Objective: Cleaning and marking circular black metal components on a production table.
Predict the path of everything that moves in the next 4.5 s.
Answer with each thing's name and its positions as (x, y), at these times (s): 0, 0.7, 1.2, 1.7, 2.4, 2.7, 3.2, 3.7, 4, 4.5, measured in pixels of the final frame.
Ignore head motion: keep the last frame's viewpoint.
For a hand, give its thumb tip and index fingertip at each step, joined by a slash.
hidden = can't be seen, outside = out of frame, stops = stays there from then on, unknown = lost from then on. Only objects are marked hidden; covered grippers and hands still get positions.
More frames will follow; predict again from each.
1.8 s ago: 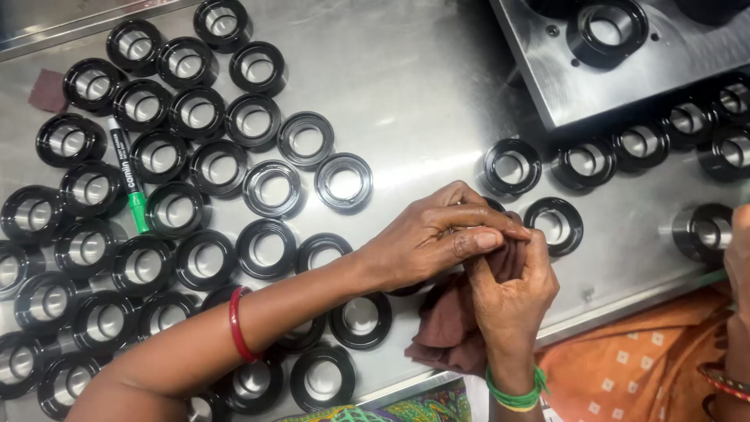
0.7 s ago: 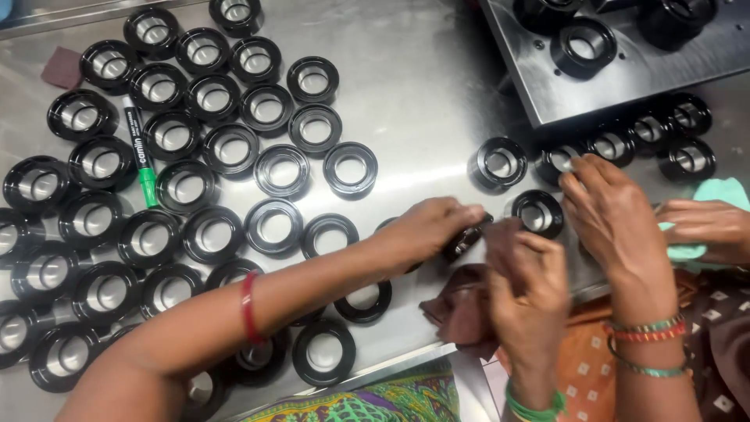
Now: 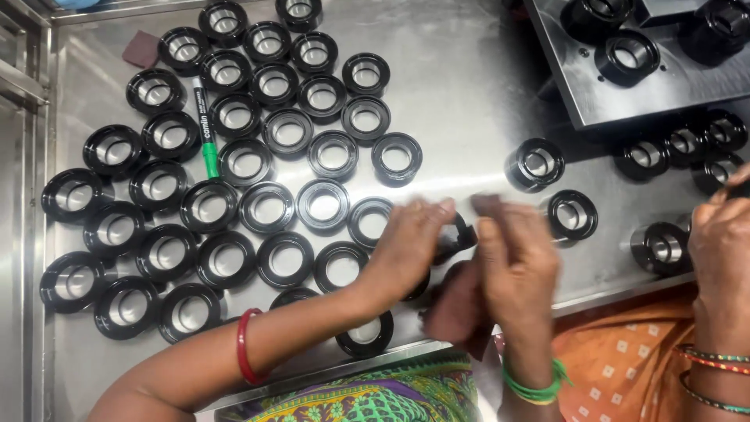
brown cloth: (459, 302) (459, 302) (489, 274) (491, 308) (476, 315) (470, 296) (446, 298) (466, 298) (460, 306) (480, 299)
black metal ring: (451, 234) (492, 240) (492, 218) (444, 131) (393, 39) stops
black metal ring: (537, 163) (537, 163) (537, 163) (537, 163) (539, 182) (505, 204) (494, 203) (509, 215) (506, 250) (502, 231)
left hand: (438, 201)/(449, 223) (475, 182)/(498, 210) (492, 165)/(506, 183) (431, 85)/(422, 54) (529, 216)/(528, 189) (513, 191)/(497, 204) (465, 163)/(471, 185) (500, 190)/(490, 208) (521, 190)/(516, 221) (471, 179)/(496, 204)
right hand: (484, 219)/(482, 202) (556, 235)/(507, 232) (537, 229)/(550, 221) (611, 178)/(605, 172) outside outside (472, 265)/(474, 248) (595, 245)/(586, 234) (580, 228)/(567, 233) (565, 229)/(517, 236)

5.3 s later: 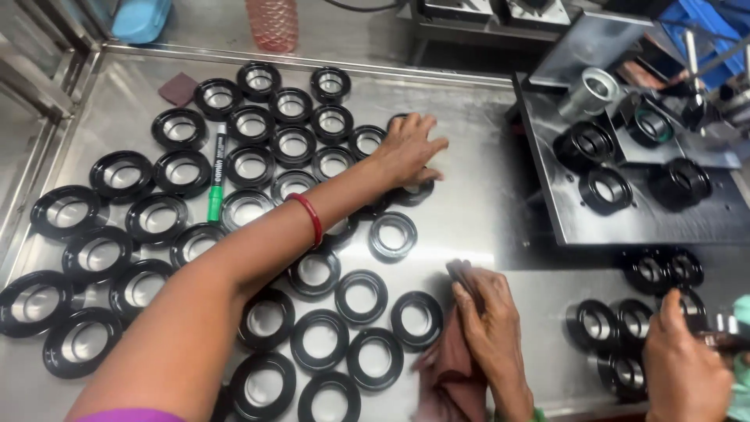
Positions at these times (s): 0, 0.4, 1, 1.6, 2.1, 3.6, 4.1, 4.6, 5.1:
brown cloth: (451, 363) (418, 322) (433, 287) (325, 42) (217, 267) (47, 232) stops
green marker pen: (218, 170) (218, 170) (218, 170) (216, 156) (89, 208) (126, 345) outside outside outside
green marker cap: (214, 204) (214, 204) (214, 204) hidden hidden (156, 402) hidden hidden hidden
left hand: (443, 184)/(439, 154) (416, 190)/(429, 161) (386, 225)/(392, 197) (256, 198)/(241, 194) (111, 224)/(128, 236) (202, 384)/(205, 358) outside outside outside
right hand: (459, 287)/(461, 267) (404, 263)/(404, 238) (461, 214)/(457, 195) outside (233, 270)/(199, 262) (144, 323)/(180, 335) outside/(27, 291) (7, 281)/(55, 272) (8, 346)/(59, 329)

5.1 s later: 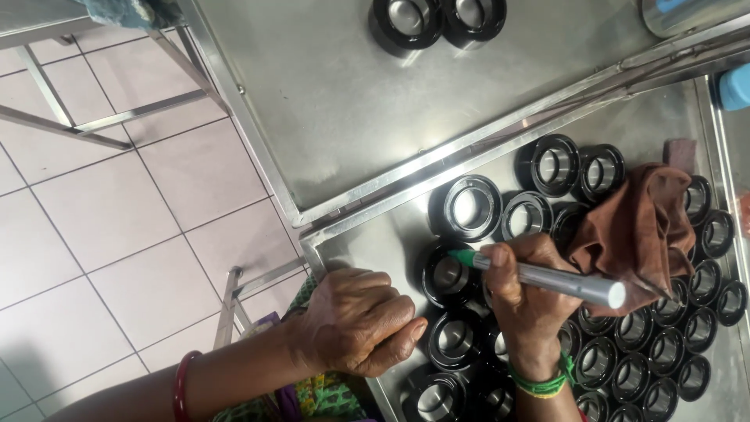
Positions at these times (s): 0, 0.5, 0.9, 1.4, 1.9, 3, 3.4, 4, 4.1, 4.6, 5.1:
green marker pen: (537, 275) (620, 279) (607, 233) (652, 231) (611, 183) (678, 229) (725, 257) (668, 278) (631, 266) (725, 334) (649, 341)
black metal ring: (450, 275) (450, 275) (435, 286) (398, 110) (387, 43) stops
black metal ring: (471, 207) (471, 207) (471, 207) (471, 207) (473, 256) (552, 28) (552, 28) hidden hidden hidden hidden
pair of black metal rings: (539, 191) (539, 191) (539, 191) (539, 191) (539, 191) (504, 249) (519, 236) outside stops
pair of black metal rings: hidden hidden hidden hidden hidden (628, 267) (628, 267) (628, 267) (628, 267) (586, 253) (578, 158)
left hand: (421, 321)/(385, 332) (432, 311)/(418, 303) (411, 316)/(424, 302) (370, 149)/(395, 130) (446, 285)/(432, 259) (495, 240)/(509, 237) (505, 244)/(513, 220) (488, 67)/(502, 49) (546, 140)/(551, 132) (533, 243)/(547, 237) (525, 176)/(529, 137)
right hand: (502, 241)/(498, 248) (591, 250)/(573, 246) (582, 198)/(577, 217) (617, 197)/(605, 211) (598, 156)/(592, 175) (655, 200)/(642, 214) (730, 225)/(692, 238) (642, 244)/(632, 270) (619, 238)/(614, 259) (742, 320)/(711, 299) (627, 312)/(640, 314)

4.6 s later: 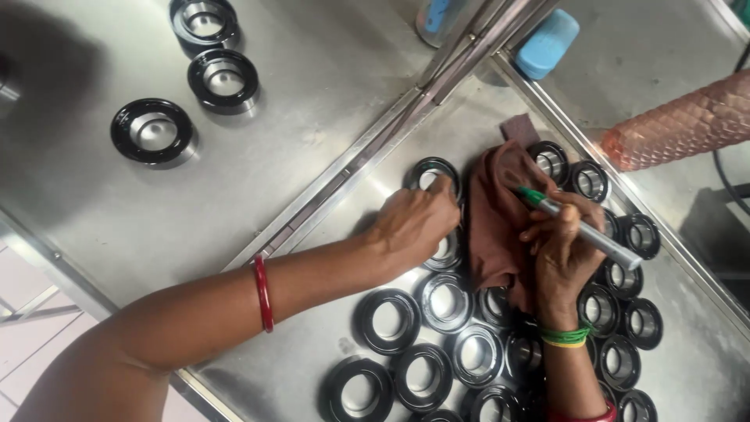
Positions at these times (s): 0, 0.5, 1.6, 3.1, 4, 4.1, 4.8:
green marker pen: (579, 227) (522, 264) (457, 274) (325, 121) (384, 301) (411, 299) (457, 299)
pair of black metal rings: (436, 215) (363, 147) hidden (184, 103) hidden hidden hidden
black metal ring: (388, 320) (388, 320) (388, 320) (283, 87) hidden hidden hidden
black metal ring: (359, 392) (359, 392) (359, 392) (347, 380) (348, 321) (348, 322) (337, 283)
left hand: (419, 220)/(428, 210) (368, 171)/(355, 139) (370, 186)/(360, 178) (312, 373)/(338, 356) (322, 352)/(317, 299) (323, 352)/(316, 302) (337, 339)/(343, 306)
right hand: (579, 211)/(562, 203) (496, 247)/(508, 244) (414, 263)/(419, 270) (299, 135)/(302, 124) (354, 289)/(368, 295) (385, 281)/(392, 290) (434, 278)/(440, 289)

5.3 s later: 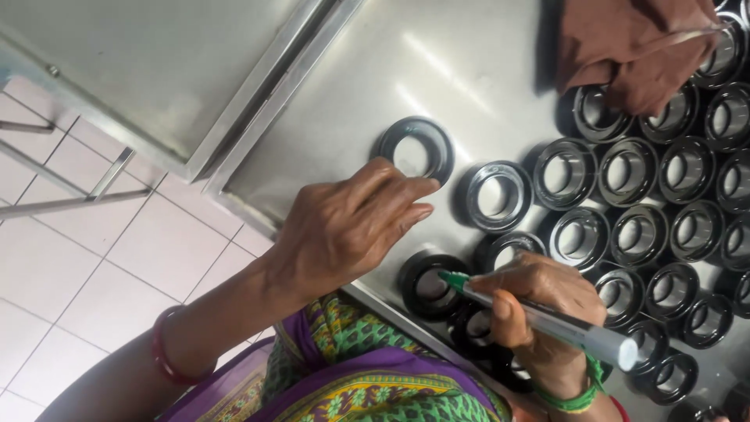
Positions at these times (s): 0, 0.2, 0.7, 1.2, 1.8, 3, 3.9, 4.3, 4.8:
green marker pen: (537, 314) (505, 294) (639, 301) (610, 294) (647, 208) outside (485, 242) (471, 248) (471, 231)
green marker cap: hidden hidden hidden hidden hidden hidden (344, 53) outside hidden
black metal ring: (414, 152) (414, 152) (414, 152) (425, 176) (415, 201) (372, 142) outside outside outside
black metal ring: (495, 195) (495, 195) (495, 195) (495, 195) (488, 231) (454, 164) (417, 48) (319, 16) outside
black metal ring: (434, 285) (434, 285) (434, 285) (464, 308) (448, 294) (420, 233) (416, 115) (285, 10) hidden
bunch of three black metal rings: hidden hidden hidden hidden (559, 270) (559, 270) (525, 250) (523, 257) (518, 244)
left hand: (425, 213)/(432, 185) (424, 215)/(423, 188) (453, 291)/(457, 222) (448, 297)/(477, 212) (428, 257)/(458, 230) (406, 209)/(426, 169) (403, 82)/(428, 20) outside outside
right hand: (498, 282)/(494, 287) (460, 261)/(470, 268) (617, 271)/(604, 275) (596, 265)/(590, 269) (636, 176)/(620, 196) (717, 314)/(708, 285) (498, 291)/(477, 254) (486, 290)/(465, 267) (488, 289)/(457, 247)

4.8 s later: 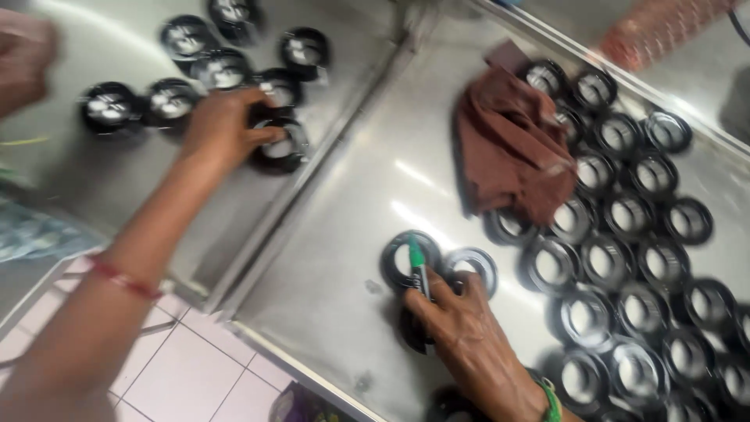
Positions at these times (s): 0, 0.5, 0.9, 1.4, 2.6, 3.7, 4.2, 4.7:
green marker pen: (420, 285) (446, 256) (258, 154) (250, 52) outside (413, 229) (438, 217) (363, 247)
black metal ring: (275, 90) (220, 49) hidden hidden hidden hidden hidden hidden
black metal ring: (279, 143) (261, 93) (261, 93) hidden hidden hidden hidden hidden
bunch of three black metal rings: (434, 281) (403, 280) (199, 166) (241, 40) hidden hidden hidden hidden
black metal ring: hidden hidden hidden hidden outside (327, 367) stops
left hand: (281, 137)/(270, 103) (197, 60)/(184, 59) (121, 74)/(149, 66) (74, 75)/(94, 53) outside/(514, 363) (300, 350)/(294, 361) (290, 351)/(289, 358) (284, 354)/(285, 352)
right hand: (448, 333)/(409, 300) (438, 295)/(420, 266) (262, 198)/(257, 178) (278, 94)/(236, 65) outside (391, 208)/(411, 224) (407, 202)/(417, 226) (329, 230)/(351, 244)

